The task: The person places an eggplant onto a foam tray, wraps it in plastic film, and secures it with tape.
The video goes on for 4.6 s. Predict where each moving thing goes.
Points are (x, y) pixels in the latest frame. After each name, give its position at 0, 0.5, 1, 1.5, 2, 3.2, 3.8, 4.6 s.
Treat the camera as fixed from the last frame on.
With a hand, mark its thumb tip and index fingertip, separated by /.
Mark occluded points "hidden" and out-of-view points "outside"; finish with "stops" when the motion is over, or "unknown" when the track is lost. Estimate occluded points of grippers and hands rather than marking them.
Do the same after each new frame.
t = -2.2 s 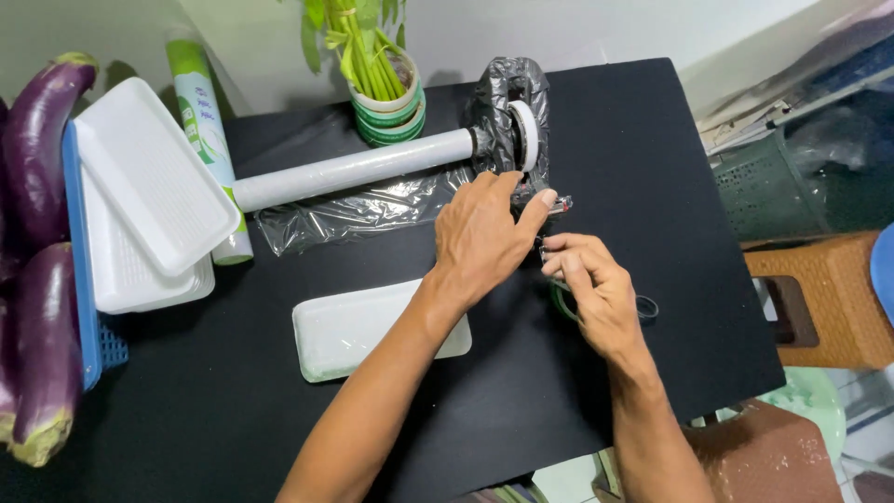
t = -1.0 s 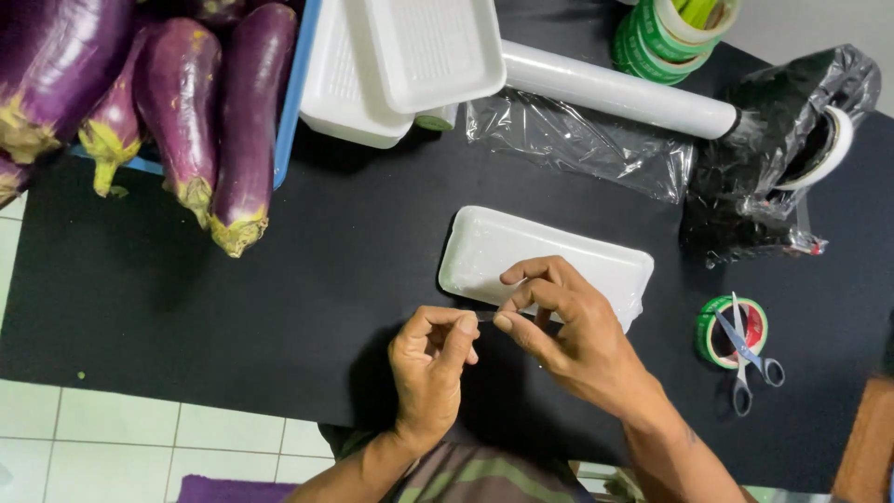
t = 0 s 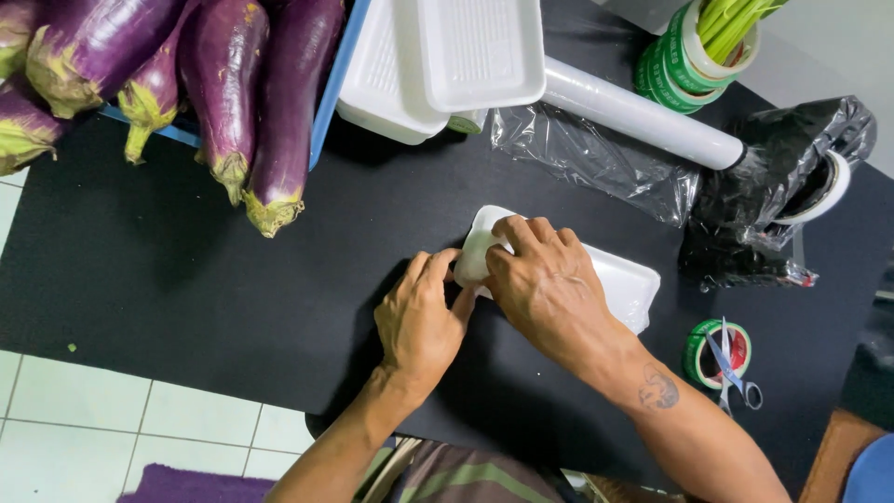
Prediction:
film-wrapped white foam tray with small eggplant: (559, 271) (560, 271) (558, 281) (564, 281) (575, 282) (575, 282) (575, 282) (558, 276)
left hand: (472, 291)/(456, 254) (472, 281)/(456, 256) (468, 283)/(455, 260) (489, 275)/(486, 250) (730, 276)/(748, 244) (761, 332)/(740, 315) (566, 377)/(559, 379) (525, 346)/(517, 220)
right hand: (495, 275)/(501, 273) (491, 296)/(502, 244) (518, 242)/(517, 226) (705, 258)/(699, 246) (796, 252)/(783, 260) (760, 345)/(724, 349) (568, 389)/(569, 365) (543, 315)/(558, 311)

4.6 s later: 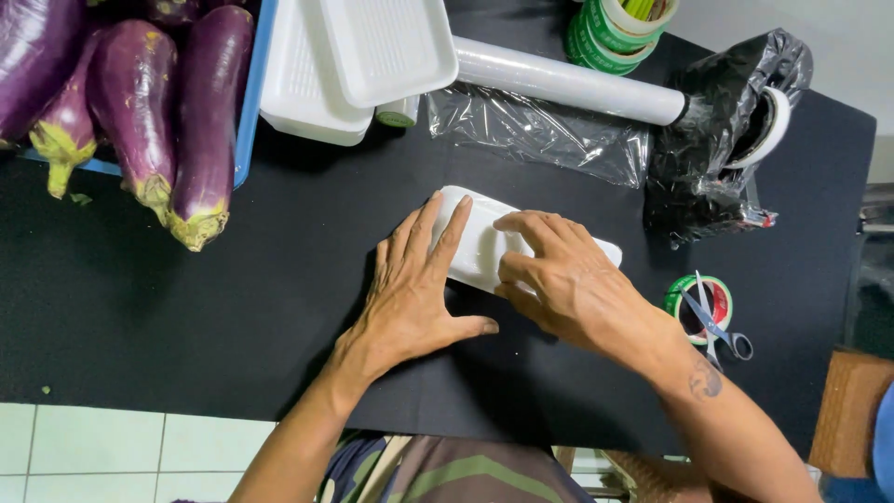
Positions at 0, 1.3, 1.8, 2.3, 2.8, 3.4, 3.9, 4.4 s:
film-wrapped white foam tray with small eggplant: (514, 251) (529, 255) stops
left hand: (495, 327)/(465, 202) (533, 279)/(506, 195) (703, 227)/(754, 163) (743, 224)/(757, 158) (738, 257)/(738, 234) (650, 305)/(651, 307) (596, 298)/(587, 301) (593, 291)/(581, 292)
right hand: (501, 292)/(516, 286) (732, 212)/(735, 202) (750, 195)/(739, 204) (751, 230)/(740, 240) (752, 281)/(713, 281) (625, 315)/(636, 278) (589, 314)/(595, 312) (584, 302)/(597, 284)

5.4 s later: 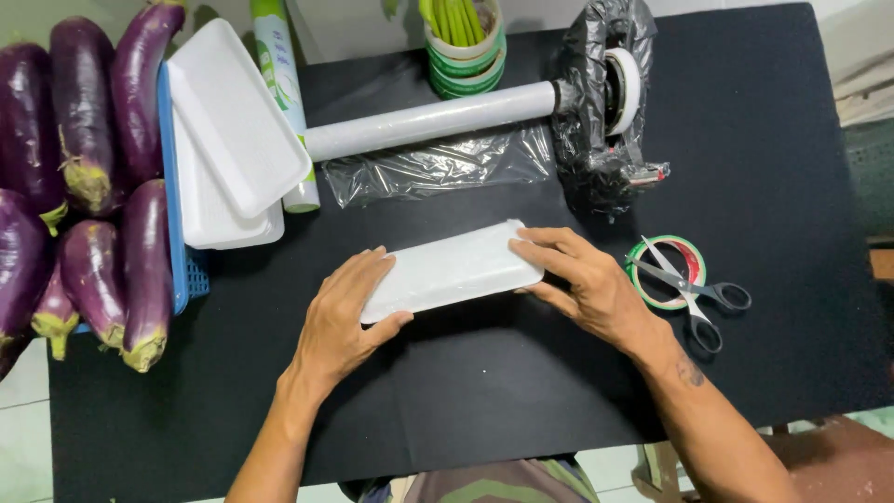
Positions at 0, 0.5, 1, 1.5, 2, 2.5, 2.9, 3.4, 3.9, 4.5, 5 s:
film-wrapped white foam tray with small eggplant: (451, 271) (440, 294) (447, 282) stops
black-handled scissors: (686, 288) (686, 288) (683, 280) (572, 336) stops
green printed tape roll: (665, 271) (665, 271) (665, 271) (664, 274) (475, 208) (391, 161) (423, 164) (375, 174) (417, 161) (384, 149) (385, 161)
left hand: (406, 313)/(390, 260) (426, 299)/(399, 253) (466, 335)/(430, 263) (450, 333)/(407, 252) (521, 284)/(443, 144) (376, 161)/(381, 115) (454, 227)/(403, 104) (363, 170)/(376, 119) (439, 228)/(393, 92) (381, 170)/(362, 90) (356, 157)/(397, 118)
right hand: (524, 290)/(515, 245) (531, 286)/(527, 272) (675, 286)/(683, 276) (643, 313)/(649, 298) (524, 261)/(495, 254) (440, 240)/(428, 199) (465, 206)/(457, 165) (411, 239)/(392, 201) (455, 212)/(442, 181) (434, 204)/(419, 187) (431, 204)/(411, 177)

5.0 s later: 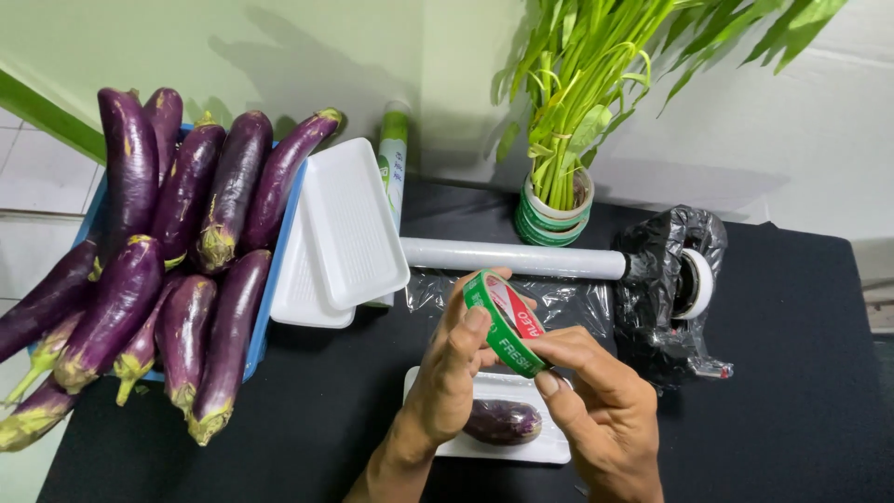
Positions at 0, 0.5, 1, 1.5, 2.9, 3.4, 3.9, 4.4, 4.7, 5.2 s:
green printed tape roll: (506, 324) (492, 330) (523, 337) (536, 362) (504, 332) (523, 321) (522, 320) (540, 353) (540, 361) (510, 366)
left hand: (482, 315)/(508, 276) (457, 306)/(506, 281) (531, 367)/(517, 270) (552, 400)/(529, 290) (513, 361)/(508, 272) (539, 384)/(554, 358) (542, 383)/(551, 345) (541, 393)/(523, 412) (558, 399)/(519, 321) (532, 425)/(511, 277)
right hand: (540, 376)/(522, 342) (523, 392)/(507, 353) (549, 392)/(535, 372) (567, 415)/(549, 398) (531, 397)/(525, 349) (583, 380)/(597, 349) (565, 376)/(574, 372) (571, 397)/(588, 348) (574, 395)/(591, 360) (537, 416)/(546, 390)

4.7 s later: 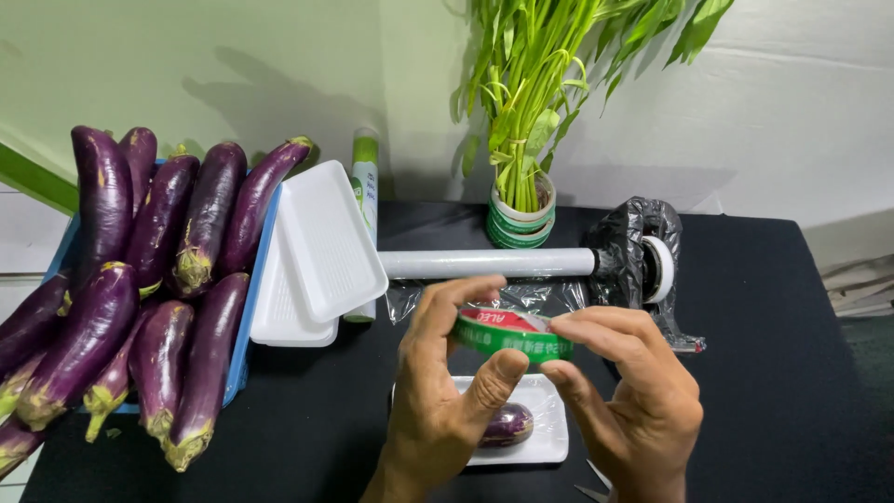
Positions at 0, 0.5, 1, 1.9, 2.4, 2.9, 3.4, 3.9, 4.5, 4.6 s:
green printed tape roll: (513, 335) (484, 342) (473, 344) (466, 342) (465, 342) (465, 343) (472, 342) (485, 377) (518, 382) (514, 385)
left hand: (530, 361)/(489, 300) (510, 392)/(475, 255) (477, 412)/(479, 269) (469, 408)/(474, 269) (478, 404)/(471, 268) (476, 405)/(474, 268) (482, 409)/(484, 275) (514, 434)/(496, 319) (539, 454)/(533, 323) (543, 455)/(531, 336)
right hand: (549, 364)/(561, 328) (516, 389)/(520, 358) (506, 386)/(509, 380) (500, 383)/(514, 359) (501, 382)/(503, 376) (504, 382)/(507, 352) (526, 364)/(528, 369) (543, 380)/(544, 391) (597, 380)/(586, 395) (595, 382)/(586, 398)

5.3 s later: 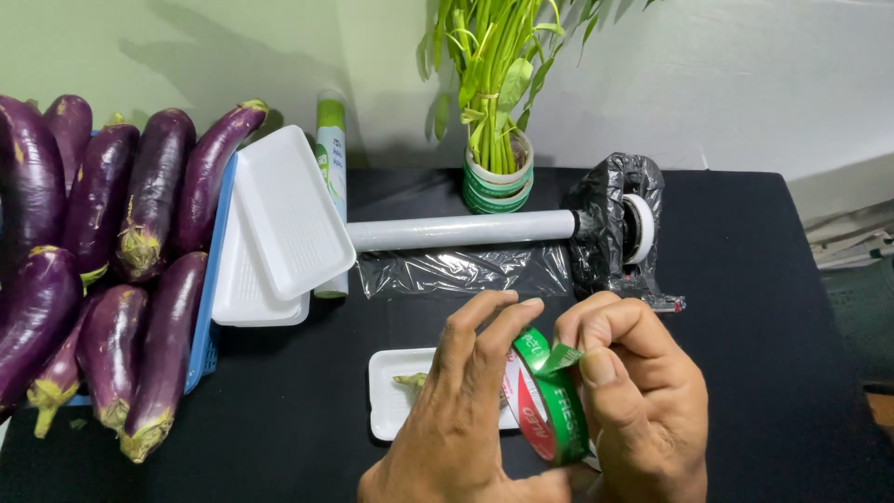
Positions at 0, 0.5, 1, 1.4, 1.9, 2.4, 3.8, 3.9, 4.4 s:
green printed tape roll: (543, 397) (525, 413) (523, 393) (525, 380) (507, 350) (518, 348) (521, 465) (519, 480) (531, 493)
left hand: (585, 478)/(542, 311) (560, 488)/(554, 344) (542, 467)/(556, 333) (540, 460)/(548, 321) (533, 409)/(523, 305) (539, 412)/(533, 303) outside/(538, 405) outside/(534, 419) outside/(534, 411)
right hand: (595, 351)/(586, 365) (555, 375)/(599, 352) (613, 355)/(676, 310) (628, 358)/(706, 331) (727, 403)/(681, 402) (696, 370)/(777, 338) (606, 322)/(658, 284) (604, 319)/(656, 278) (567, 284)/(589, 245)

